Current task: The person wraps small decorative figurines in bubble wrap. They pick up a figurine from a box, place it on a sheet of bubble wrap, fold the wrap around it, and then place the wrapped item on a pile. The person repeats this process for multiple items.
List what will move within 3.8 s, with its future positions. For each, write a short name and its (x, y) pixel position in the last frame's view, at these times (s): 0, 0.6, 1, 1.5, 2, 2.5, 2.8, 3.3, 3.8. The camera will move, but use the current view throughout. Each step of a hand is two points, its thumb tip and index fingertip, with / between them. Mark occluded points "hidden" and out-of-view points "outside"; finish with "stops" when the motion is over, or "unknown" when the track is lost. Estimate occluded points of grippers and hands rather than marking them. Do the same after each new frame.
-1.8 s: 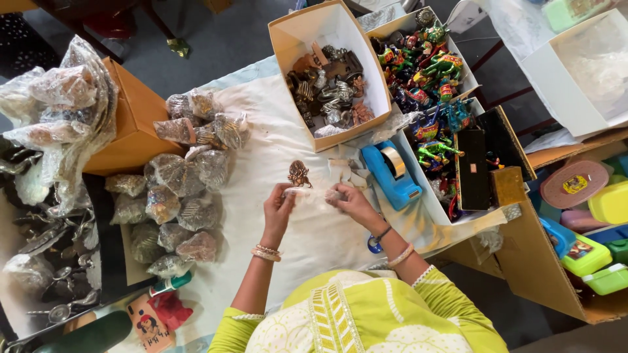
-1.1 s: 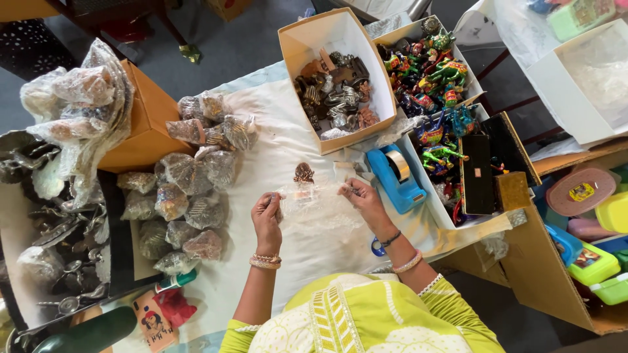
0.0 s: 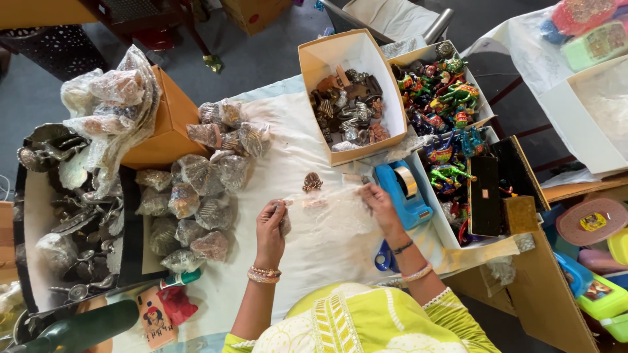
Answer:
clear bubble wrap sheet: (326, 210) (329, 216) (332, 219) (334, 231) (324, 212) (337, 185) (331, 192) (325, 212) (319, 220)
left hand: (278, 203)/(282, 204) (319, 222)/(317, 214) (320, 222)/(322, 219) (323, 222)/(327, 227) (313, 214)/(317, 212) (273, 210)/(268, 208) (294, 233)/(275, 209) (300, 247)/(303, 242) (282, 228)/(280, 220)
right hand: (364, 188)/(357, 193) (339, 199)/(339, 197) (328, 214)/(328, 199) (336, 222)/(340, 221) (345, 195)/(331, 187) (358, 169)/(359, 170) (341, 221)/(337, 219) (348, 244)/(342, 234) (332, 221)/(330, 220)

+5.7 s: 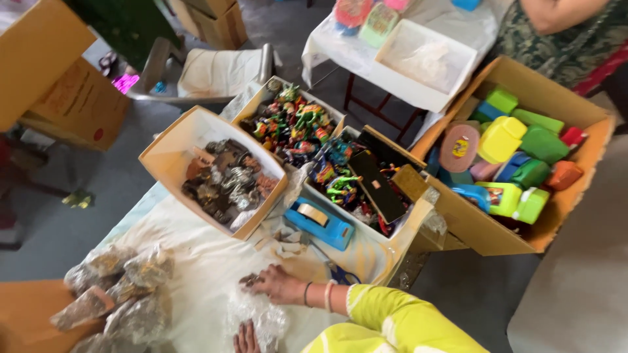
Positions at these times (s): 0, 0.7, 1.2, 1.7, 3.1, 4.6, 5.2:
clear bubble wrap sheet: (257, 316) (255, 329) (255, 325) (257, 314) (268, 315) (256, 294) (256, 293)
small copper-colored deity figurine: (251, 281) (251, 199) (258, 184) (265, 183) stops
left hand: (272, 346)/(256, 330) (274, 342)/(262, 328) (273, 343)/(258, 328) (267, 342)/(247, 330) (265, 340)/(245, 322) (292, 311)/(274, 290) (294, 310)/(273, 289)
right hand: (269, 296)/(253, 293) (246, 205)/(251, 203) (242, 202)/(251, 196) (281, 279)/(267, 276) (294, 322)/(270, 286) (280, 250)/(276, 248) (273, 230)/(273, 228)

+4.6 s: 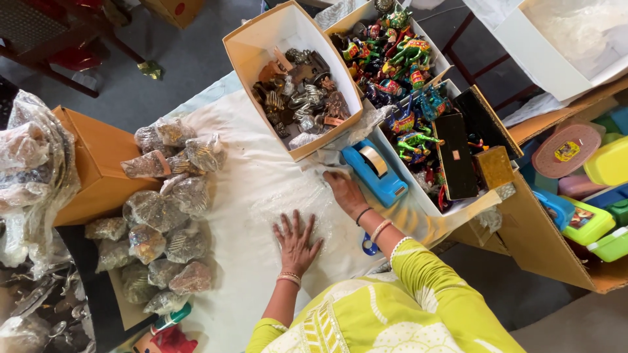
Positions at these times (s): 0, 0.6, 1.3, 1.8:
left hand: (322, 239)/(312, 214) (324, 239)/(312, 213) (299, 238)/(279, 217) (293, 244)/(280, 225)
right hand: (331, 180)/(328, 177) (332, 159)/(332, 156) (328, 222)/(319, 201) (355, 200)/(352, 195)

